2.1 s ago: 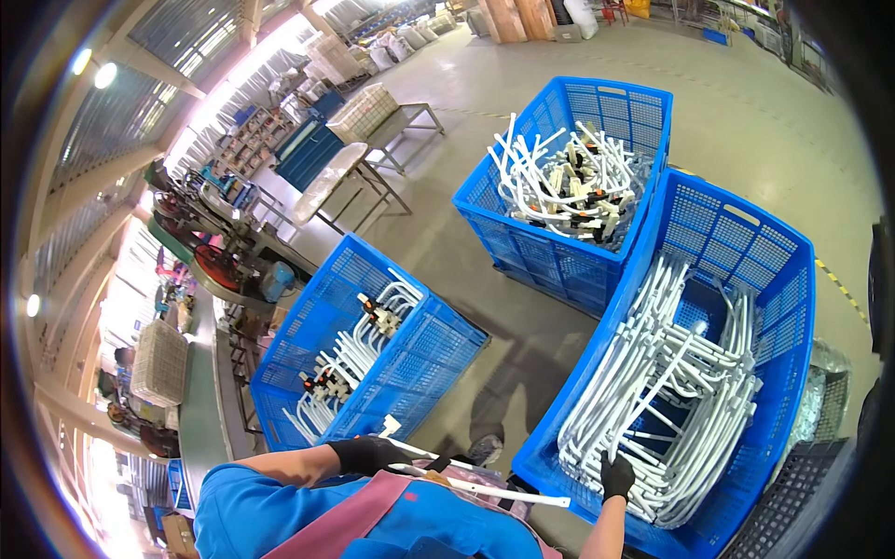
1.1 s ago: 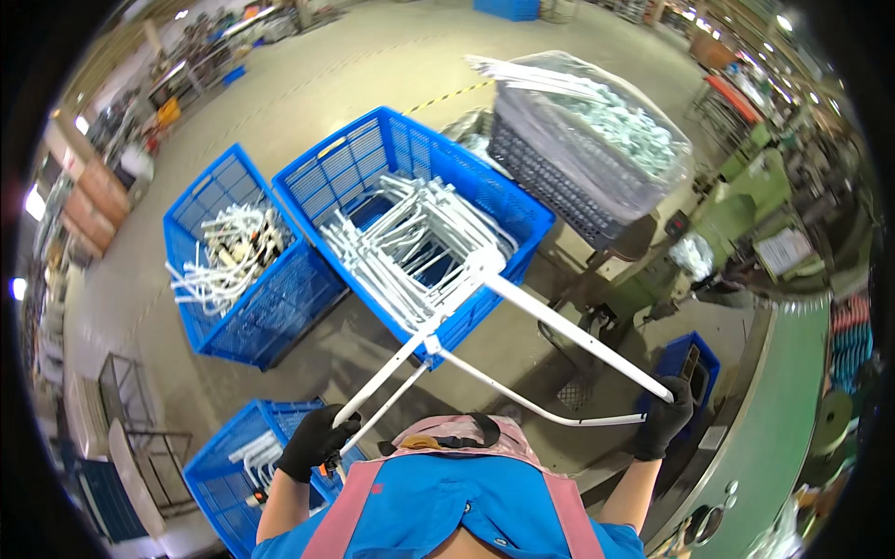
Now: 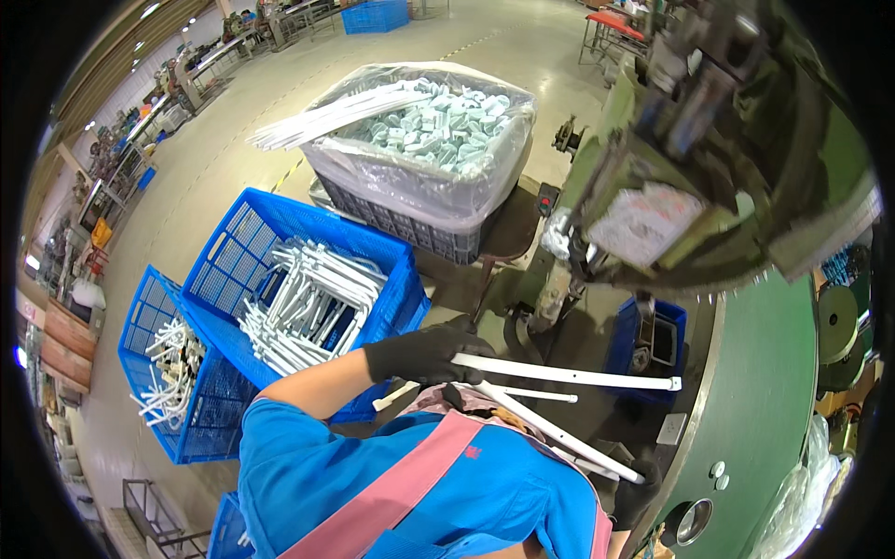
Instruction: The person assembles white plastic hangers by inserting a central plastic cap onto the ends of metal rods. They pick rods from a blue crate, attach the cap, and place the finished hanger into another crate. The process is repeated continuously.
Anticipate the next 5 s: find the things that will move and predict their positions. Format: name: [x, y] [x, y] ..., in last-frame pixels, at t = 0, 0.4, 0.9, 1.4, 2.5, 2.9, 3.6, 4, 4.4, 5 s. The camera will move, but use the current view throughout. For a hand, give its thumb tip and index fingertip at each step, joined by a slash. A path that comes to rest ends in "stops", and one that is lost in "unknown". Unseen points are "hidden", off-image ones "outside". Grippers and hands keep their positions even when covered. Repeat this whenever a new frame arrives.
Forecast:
white bent tube frame with cream clips: [559, 375] [538, 349] [513, 336] [505, 336] [541, 356] [561, 361] [548, 284] [548, 284] [548, 299] [548, 304]
white bent tube frame with square brackets: [552, 430] [527, 384] [502, 358] [492, 358] [511, 371] [525, 380] [529, 311] [529, 324] [534, 340] [544, 317]
round pale plastic cap: hidden hidden hidden hidden [554, 273] [556, 301] stops
left hand: [475, 385]/[492, 360] [475, 326]/[501, 315] [417, 123]/[423, 121] [422, 134]/[419, 130] [552, 292]/[563, 274] [543, 317]/[549, 294] [491, 248]/[492, 236] [505, 256]/[507, 240] [499, 263]/[501, 254] [479, 271]/[485, 263]
right hand: [623, 467]/[630, 469] [572, 402]/[594, 385] [547, 398]/[544, 386] [530, 407]/[530, 392] [568, 400]/[573, 400] [593, 399]/[591, 393] [597, 350]/[584, 325] [604, 360]/[596, 340] [593, 359]/[590, 345] [585, 359]/[593, 342]

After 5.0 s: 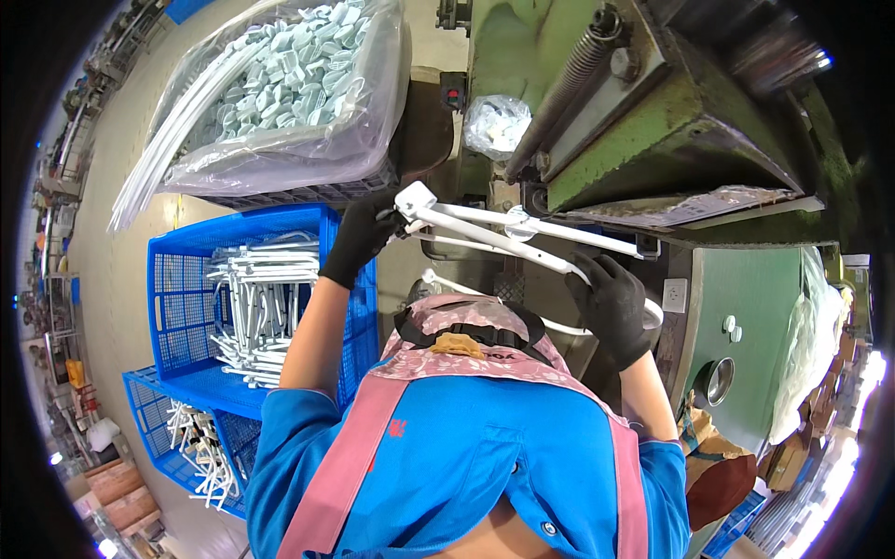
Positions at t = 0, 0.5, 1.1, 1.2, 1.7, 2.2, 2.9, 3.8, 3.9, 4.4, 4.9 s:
white bent tube frame with cream clips: [503, 219] [491, 220] [496, 220] [492, 222] [508, 257] [531, 248] [584, 236] [566, 242] [565, 240] [567, 258] [505, 312]
white bent tube frame with square brackets: [506, 245] [508, 206] [516, 208] [508, 202] [506, 201] [504, 206] [534, 236] [520, 215] [519, 214] [528, 208] [472, 289]
round pale plastic cap: hidden hidden hidden [393, 233] [449, 265] [508, 298] [532, 225] [525, 226] [525, 225] [530, 223] [456, 294]
left hand: [407, 215]/[410, 200] [408, 221]/[407, 203] [408, 218]/[404, 201] [414, 235]/[404, 208] [505, 333]/[509, 313] [519, 325]/[515, 276] [529, 245]/[529, 199] [481, 229]/[495, 180] [481, 227]/[493, 180] [493, 230]/[497, 171] [431, 308]/[416, 272]
right hand: [572, 279]/[575, 257] [565, 242]/[567, 229] [551, 294]/[555, 250] [555, 292]/[555, 248] [551, 280]/[556, 235] [546, 270]/[549, 233] [549, 278]/[554, 244] [594, 274]/[597, 267] [593, 273]/[596, 265] [604, 272]/[612, 261] [612, 234]/[601, 231]

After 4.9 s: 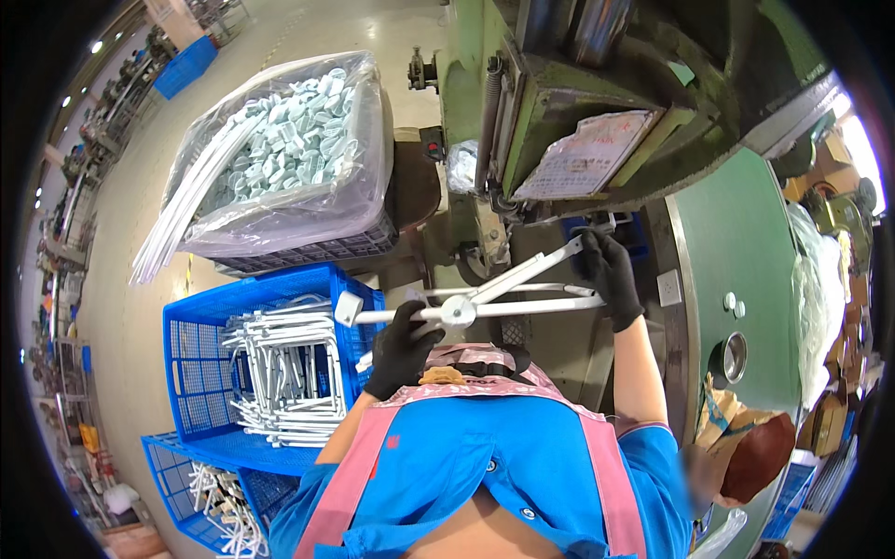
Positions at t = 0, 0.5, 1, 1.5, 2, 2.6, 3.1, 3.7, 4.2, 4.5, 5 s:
white bent tube frame with cream clips: [489, 291] [448, 311] [441, 312] [451, 308] [446, 309] [425, 304] [425, 304] [425, 304] [425, 304] [425, 304] [427, 295]
white bent tube frame with square brackets: [473, 310] [439, 337] [433, 336] [444, 335] [423, 321] [416, 319] [416, 319] [416, 319] [416, 319] [416, 319] [410, 311]
round pale plastic cap: [457, 310] [423, 344] [413, 340] [423, 335] [418, 321] [402, 317] [402, 317] [402, 317] [402, 317] [402, 317] [399, 309]
long white metal rod: hidden hidden hidden hidden hidden [213, 189] [321, 337] [398, 301] [406, 287] [441, 274] [445, 282]
left hand: [439, 334]/[421, 304] [421, 369]/[391, 351] [407, 367]/[380, 343] [414, 375]/[389, 342] [235, 254]/[234, 238] [190, 255]/[184, 249] [246, 398]/[239, 378] [315, 302]/[313, 297] [324, 294]/[316, 262] [291, 292]/[276, 283] [290, 297]/[297, 283]
right hand: [585, 236]/[576, 237] [511, 235]/[505, 233] [513, 239]/[507, 241] [520, 242]/[517, 254] [535, 239]/[522, 239] [531, 258]/[530, 258] [444, 282]/[431, 249] [534, 292]/[527, 261] [548, 285]/[547, 256] [581, 294]/[584, 274] [587, 303]/[591, 283]

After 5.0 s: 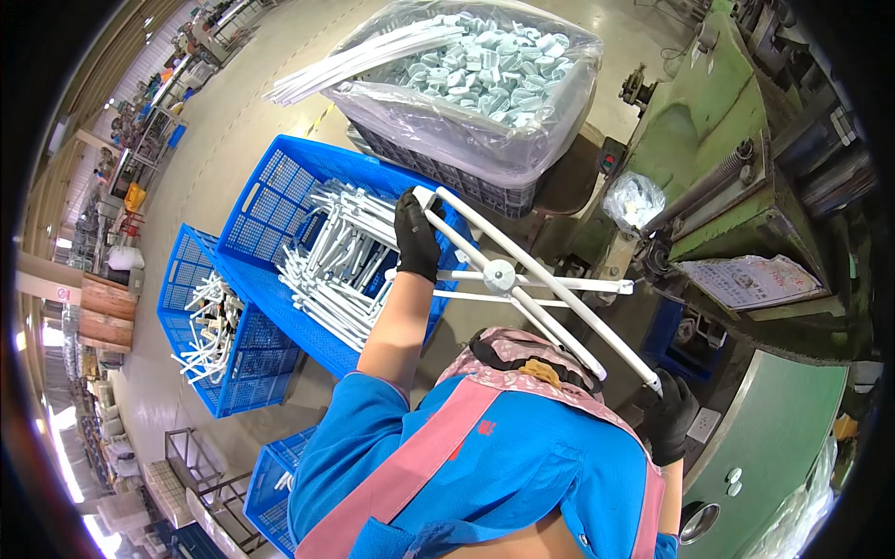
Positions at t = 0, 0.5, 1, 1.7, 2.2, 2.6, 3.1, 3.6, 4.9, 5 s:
white bent tube frame with cream clips: [529, 281] [528, 281] [528, 287] [540, 285] [537, 286] [536, 281] [538, 284] [462, 285] [541, 350] [534, 349]
white bent tube frame with square brackets: [503, 282] [503, 282] [507, 297] [508, 291] [510, 294] [509, 275] [509, 279] [532, 317] [560, 361] [557, 367]
long white metal rod: [551, 281] [545, 280] [525, 247] [539, 254] [530, 255] [532, 266] [533, 269] [456, 273] hidden hidden
left hand: [409, 198]/[422, 190] [404, 198]/[423, 193] [456, 211]/[437, 187] [510, 249]/[502, 240] [472, 288]/[486, 235] [453, 269]/[491, 240] [455, 273]/[490, 246] [529, 329]/[550, 292] [509, 136]/[512, 124] [515, 139]/[517, 129]
right hand: [644, 387]/[659, 373] [640, 380]/[648, 373] [630, 317]/[634, 290] [620, 297]/[619, 290] [608, 356]/[614, 331] [617, 302]/[624, 297] [616, 300]/[621, 295] [584, 347]/[596, 328] [580, 427]/[595, 419] [572, 431]/[587, 421]

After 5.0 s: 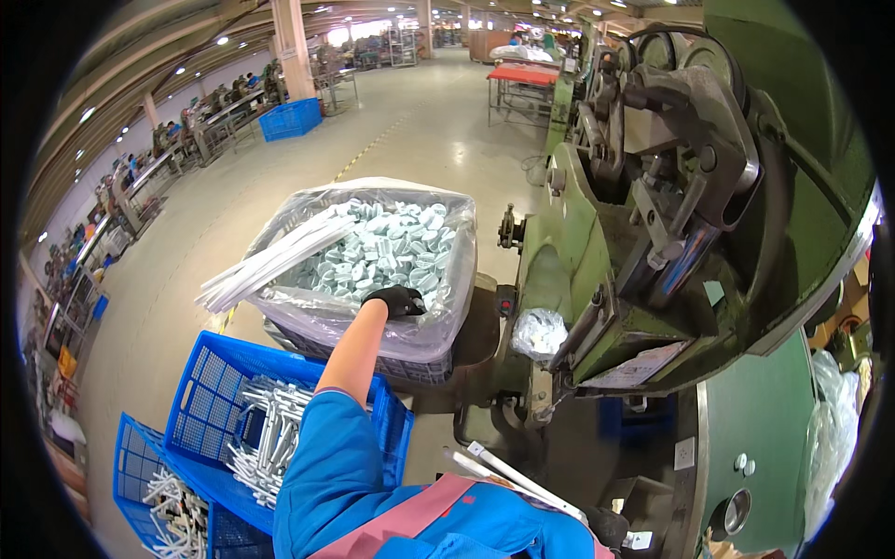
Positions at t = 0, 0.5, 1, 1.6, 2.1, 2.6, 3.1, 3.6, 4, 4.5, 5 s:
white bent tube frame with cream clips: [501, 482] [470, 477] [475, 480] [519, 477] [541, 476] [536, 429] [525, 409] [523, 408] [523, 408] [505, 400] [509, 396]
white bent tube frame with square brackets: [529, 486] [497, 484] [503, 481] [538, 470] [558, 470] [558, 422] [541, 400] stops
round pale plastic cap: hidden hidden [386, 283] [528, 384] [551, 406] stops
round pale plastic cap: hidden hidden hidden hidden hidden hidden hidden hidden hidden [484, 454] [511, 457]
left hand: [420, 315]/[419, 304] [411, 290]/[409, 267] [387, 262]/[390, 259] [525, 390]/[523, 374] [546, 415]/[544, 399] [446, 417]/[443, 400] [449, 404]/[433, 376] [449, 405]/[436, 382] [455, 407]/[438, 383] [487, 444]/[494, 437] [511, 447]/[521, 451]
right hand: [568, 526]/[578, 513] [546, 524]/[555, 518] [557, 515]/[565, 509] [596, 490]/[599, 481] [609, 477]/[611, 465] [585, 435]/[581, 407] [578, 411]/[570, 395] [571, 417]/[574, 398] [579, 414]/[579, 402] [573, 421]/[577, 409] [570, 423]/[577, 402]

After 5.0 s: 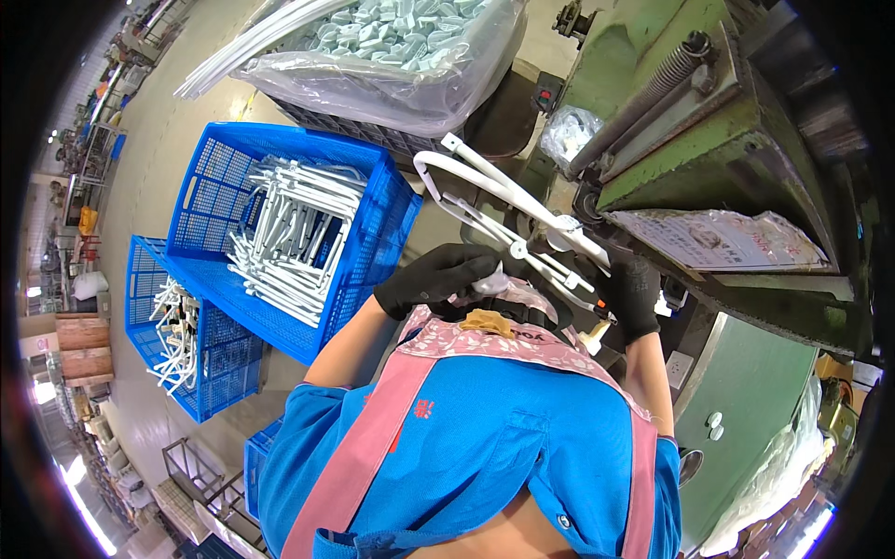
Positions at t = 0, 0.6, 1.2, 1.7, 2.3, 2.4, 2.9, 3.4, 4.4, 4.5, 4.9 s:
white bent tube frame with cream clips: [517, 203] [514, 207] [522, 201] [508, 181] [527, 200] [536, 202] [535, 203] [547, 211] [566, 306] [566, 306] [575, 313]
white bent tube frame with square brackets: [548, 221] [540, 220] [543, 216] [579, 244] [548, 216] [556, 218] [553, 218] [564, 227] [585, 333] [585, 333] [590, 338]
round pale plastic cap: [491, 281] [480, 286] [485, 250] [564, 231] [563, 234] [568, 234] [567, 235] [581, 247] [598, 364] stops
left hand: [493, 269]/[506, 277] [485, 271]/[491, 276] [486, 277]/[498, 244] [569, 255]/[564, 217] [476, 119]/[478, 118] [481, 118]/[478, 134] [486, 116]/[478, 133] [484, 111]/[483, 131] [564, 208]/[554, 215] [563, 209]/[555, 213] [547, 222]/[547, 216]
right hand: [579, 265]/[596, 243] [580, 260]/[590, 243] [573, 259]/[590, 249] [571, 261]/[589, 261] [578, 271]/[592, 248] [583, 273]/[595, 248] [583, 272]/[595, 248] [590, 281]/[613, 266] [581, 382]/[601, 370] stops

